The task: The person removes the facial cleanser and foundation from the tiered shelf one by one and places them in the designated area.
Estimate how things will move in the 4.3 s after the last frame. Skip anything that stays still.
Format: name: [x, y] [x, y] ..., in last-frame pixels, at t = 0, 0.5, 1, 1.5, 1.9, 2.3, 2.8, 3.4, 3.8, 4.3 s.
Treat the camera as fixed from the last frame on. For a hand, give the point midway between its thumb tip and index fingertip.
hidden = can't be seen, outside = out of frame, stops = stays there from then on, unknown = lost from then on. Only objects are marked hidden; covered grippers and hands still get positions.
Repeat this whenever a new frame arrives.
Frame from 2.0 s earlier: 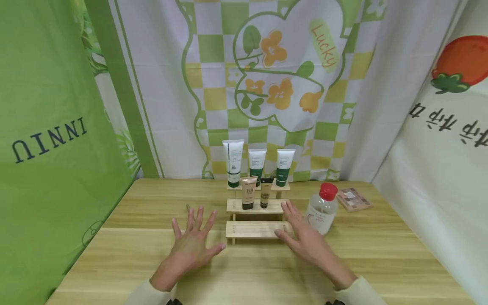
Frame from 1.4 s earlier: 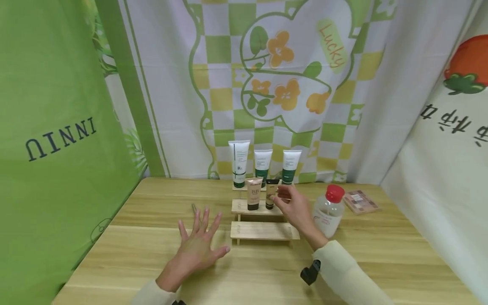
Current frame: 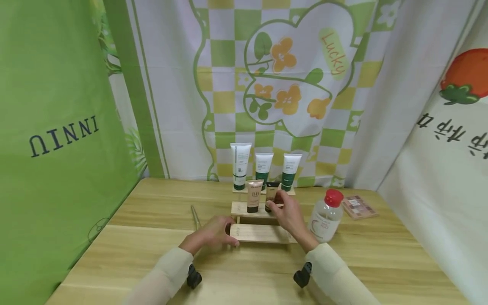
slim beige foundation tube: [271, 197] [274, 200] [238, 272] [226, 292] stops
pink BB cream tube: [254, 196] [254, 196] [254, 196] [254, 196] [254, 196] [253, 195] [254, 196] [255, 196] [258, 214] [248, 269]
right hand: [273, 199] [275, 203] [241, 274] [232, 291] [233, 272] [258, 203] [255, 194] [256, 196] [259, 215] [249, 266]

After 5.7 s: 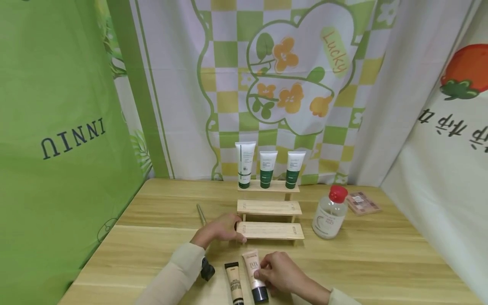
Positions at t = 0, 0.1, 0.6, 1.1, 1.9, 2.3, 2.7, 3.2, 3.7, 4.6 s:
white and green cleanser tube: [294, 169] [294, 169] [294, 169] [294, 169] [296, 175] [283, 222] [275, 266] [274, 271] stops
right hand: [259, 273] [261, 271] [297, 192] [297, 172] [295, 181] [286, 223] [280, 261] [278, 265] [278, 267] [270, 174]

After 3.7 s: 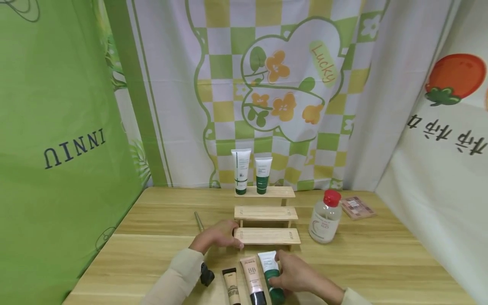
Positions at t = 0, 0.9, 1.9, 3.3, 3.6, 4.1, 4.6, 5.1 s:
white and green cleanser tube: [263, 175] [263, 175] [280, 235] [292, 280] stops
right hand: [275, 271] [266, 179] [284, 239] [296, 281] [296, 280] [297, 281] [299, 274] [293, 202]

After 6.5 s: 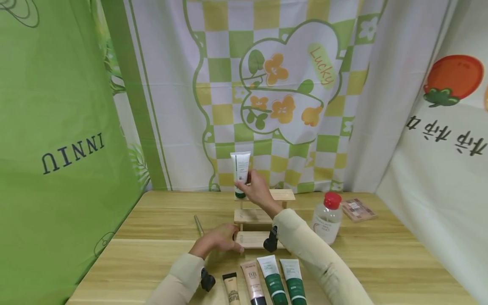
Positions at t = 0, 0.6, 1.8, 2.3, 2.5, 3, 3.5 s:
tall white tube with green cap: [241, 175] [257, 182] [322, 275] [320, 280] stops
right hand: [243, 179] [258, 186] [322, 274] [321, 278] [319, 277] [318, 278] [317, 273]

